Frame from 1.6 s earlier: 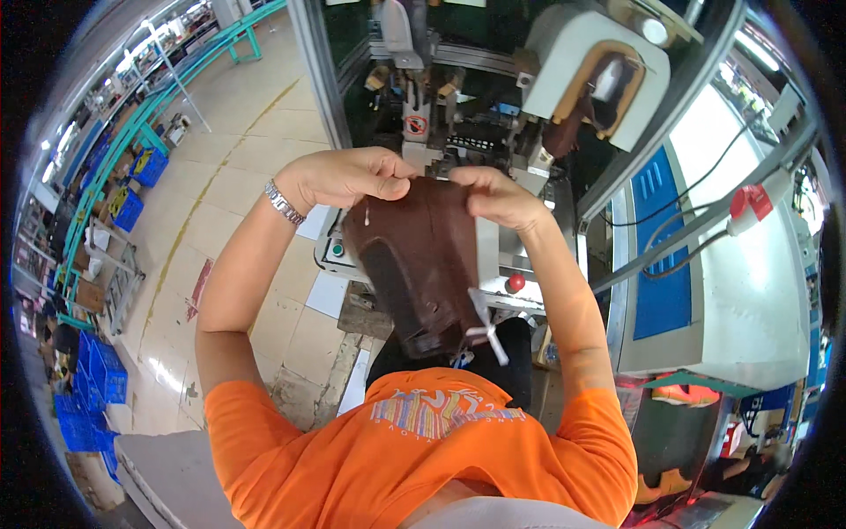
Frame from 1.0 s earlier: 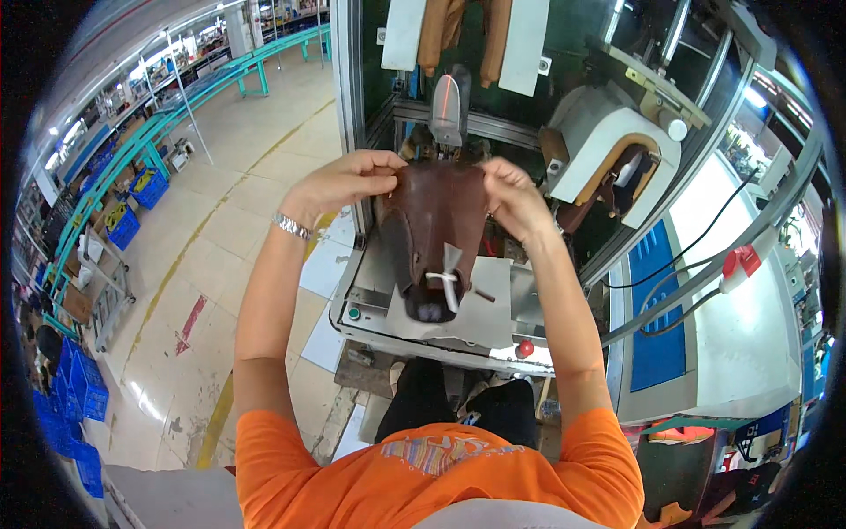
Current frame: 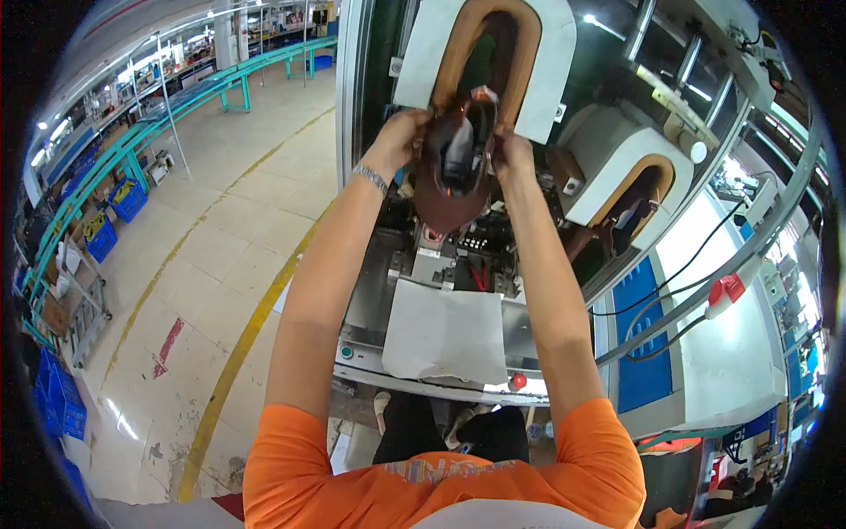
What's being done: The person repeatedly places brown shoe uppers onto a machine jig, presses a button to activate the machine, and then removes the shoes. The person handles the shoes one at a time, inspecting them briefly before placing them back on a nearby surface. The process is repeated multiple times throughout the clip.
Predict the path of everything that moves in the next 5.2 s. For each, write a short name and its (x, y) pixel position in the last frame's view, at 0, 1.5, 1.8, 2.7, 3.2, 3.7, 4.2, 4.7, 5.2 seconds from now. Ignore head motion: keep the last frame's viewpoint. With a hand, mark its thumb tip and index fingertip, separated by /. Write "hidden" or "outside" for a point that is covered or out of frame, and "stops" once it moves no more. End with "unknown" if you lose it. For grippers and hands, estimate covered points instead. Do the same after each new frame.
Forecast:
brown leather shoe upper: (612, 225) (612, 225) (612, 225) (612, 225) (612, 225) (612, 225) (616, 246) (658, 332) (657, 389)
left hand: (425, 113)/(433, 112) (438, 238)/(457, 208) (426, 239)/(449, 208) (426, 241)/(441, 206) (333, 355)/(317, 342) (366, 329)/(358, 308) (570, 329)/(578, 326) (563, 333)/(569, 316) (606, 397)/(620, 400)
right hand: (500, 121)/(495, 114) (455, 221)/(444, 215) (454, 221)/(444, 217) (450, 241)/(447, 236) (671, 310)/(678, 300) (663, 299)/(667, 291) (654, 274)/(661, 260) (718, 325)/(724, 317) (696, 379)/(697, 375)

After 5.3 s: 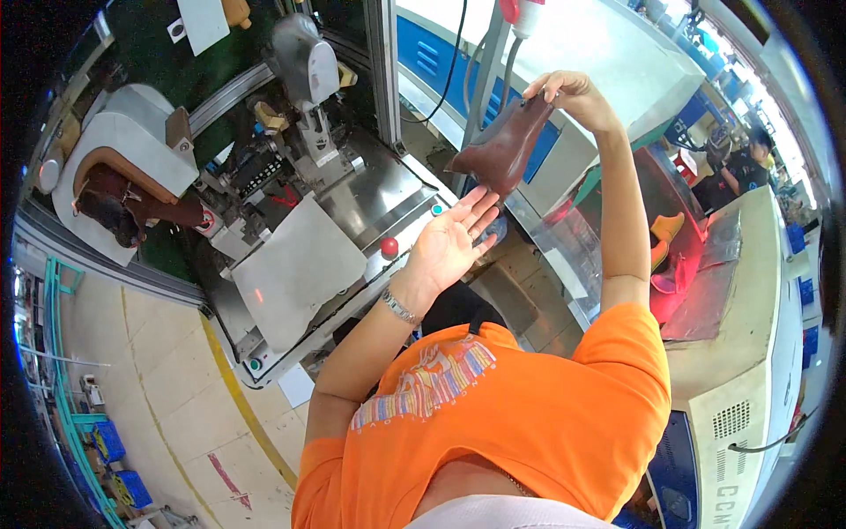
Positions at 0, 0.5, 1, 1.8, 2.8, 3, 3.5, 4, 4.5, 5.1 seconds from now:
brown leather shoe upper: (505, 148) (470, 180) (471, 181) (455, 209) (513, 213) (469, 139) (505, 275) (636, 184) (640, 164) (640, 164)
left hand: (464, 207)/(481, 191) (466, 204)/(443, 166) (438, 192)/(429, 176) (395, 213)/(365, 163) (478, 251)/(439, 205) (496, 244)/(471, 213) (492, 240)/(507, 261) (456, 262)/(462, 264) (401, 301)/(408, 302) (280, 349)/(286, 345)
right hand: (551, 106)/(549, 103) (521, 116)/(522, 109) (518, 136)/(509, 126) (515, 159)/(508, 148) (535, 163)/(522, 150) (462, 195)/(454, 168) (539, 284)/(539, 266) (645, 177)/(649, 190) (600, 290)/(603, 289) (687, 256)/(700, 264)

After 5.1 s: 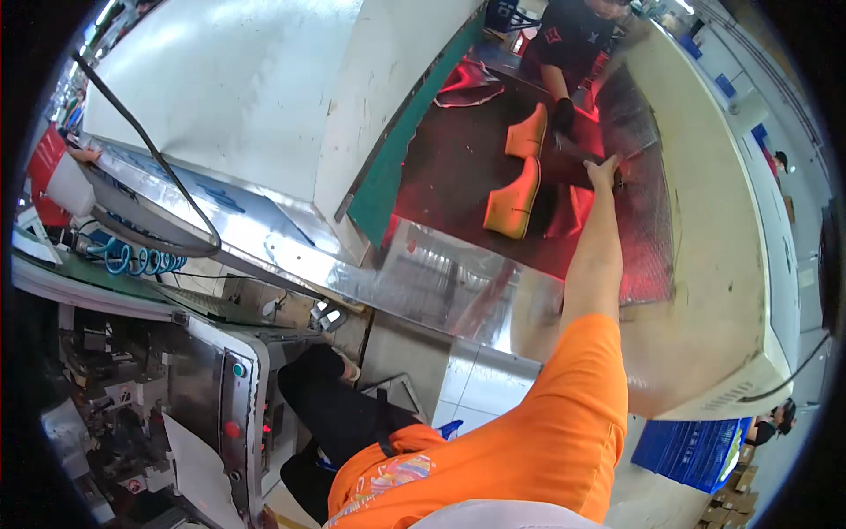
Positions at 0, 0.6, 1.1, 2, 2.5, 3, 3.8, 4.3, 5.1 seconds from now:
brown leather shoe upper: (572, 212) (562, 209) (312, 477) outside (101, 465) (87, 410) (72, 410) (73, 406) (67, 419)
left hand: (256, 511)/(258, 504) (249, 516)/(250, 508) (283, 464)/(315, 445) outside unknown
right hand: (584, 161)/(607, 159) (565, 225)/(579, 213) (387, 376)/(367, 363) (126, 495)/(120, 478) unknown

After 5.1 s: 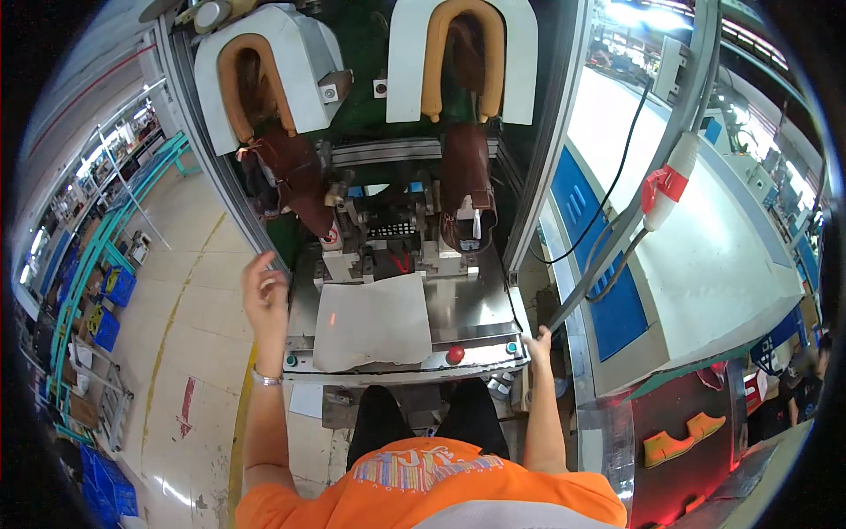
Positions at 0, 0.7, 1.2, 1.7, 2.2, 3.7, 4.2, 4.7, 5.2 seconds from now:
brown leather shoe upper: (291, 180) (279, 188) (263, 197) (304, 305) (401, 309) (673, 390) stops
left hand: (282, 284)/(274, 257) (257, 184)/(246, 178) (218, 223)/(218, 215) (257, 275)/(259, 259) (359, 259)/(367, 270) (444, 386)/(447, 386) (450, 394)/(450, 398) (341, 338)/(346, 338) (267, 354)/(260, 355)
right hand: (518, 336)/(537, 323) (521, 342)/(541, 327) (445, 308)/(441, 291) (350, 264)/(340, 265) (423, 299)/(426, 293) (665, 414)/(670, 419) (571, 434)/(573, 429) (516, 333)/(520, 330) (517, 336)/(525, 332)

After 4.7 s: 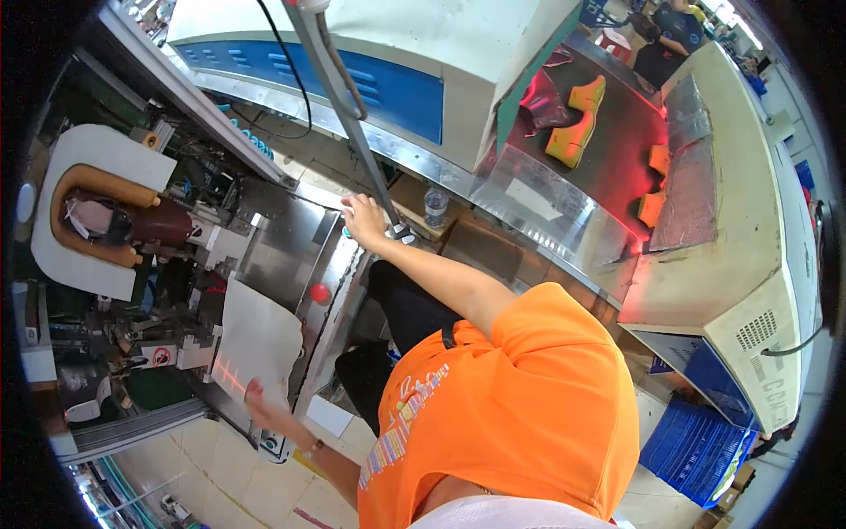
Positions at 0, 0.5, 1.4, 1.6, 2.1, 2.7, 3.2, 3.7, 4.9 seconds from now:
brown leather shoe upper: hidden hidden (644, 174) (644, 174) (634, 176) (609, 149) (325, 315) (261, 396) (105, 407)
left hand: (252, 396)/(257, 387) (262, 451)/(263, 456) (261, 452)/(259, 455) (264, 435)/(265, 432) (259, 420)/(265, 409) (326, 378)/(360, 367) (254, 319)/(280, 297) (212, 392)/(228, 380) (82, 400)/(80, 392)
right hand: (348, 208)/(350, 201) (351, 209)/(354, 199) (553, 228)/(562, 223) (624, 220)/(630, 217) (648, 161)/(661, 157) (655, 172)/(659, 183) (421, 294)/(422, 280) (372, 327)/(370, 326) (76, 350)/(74, 347)

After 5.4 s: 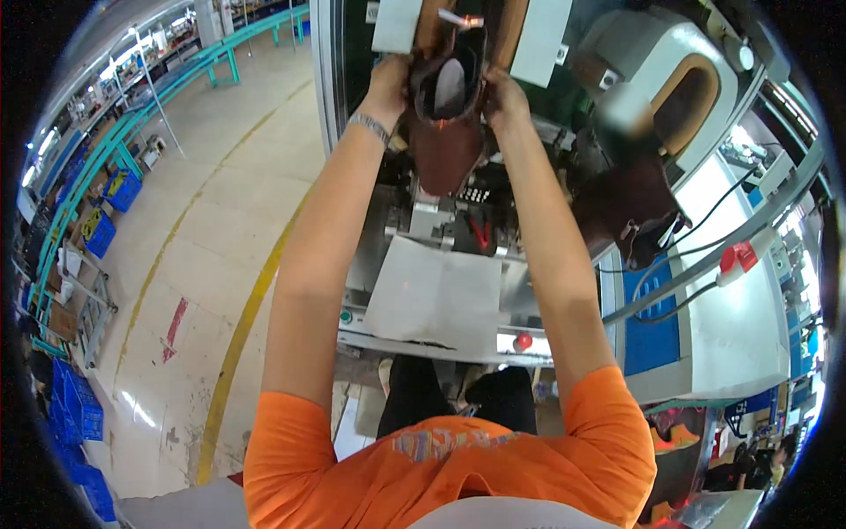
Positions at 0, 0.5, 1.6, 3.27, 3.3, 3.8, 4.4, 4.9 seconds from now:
brown leather shoe upper: (624, 212) (624, 212) (624, 212) (624, 212) (624, 212) (618, 207) (621, 218) (638, 305)
brown leather shoe upper: (446, 119) (454, 118) (448, 107) (464, 118) stops
left hand: (408, 49)/(422, 50) (419, 139)/(424, 118) (432, 172)/(450, 151) (329, 318)/(315, 311) (331, 319)/(319, 312) (334, 310)/(309, 301) (422, 290)/(420, 265) (595, 292)/(599, 272)
right hand: (489, 64)/(484, 60) (481, 187)/(477, 183) (450, 172)/(441, 169) (684, 251)/(697, 236) (680, 244)/(696, 225) (685, 225)/(687, 214) (680, 278)/(685, 269) (701, 342)/(707, 337)

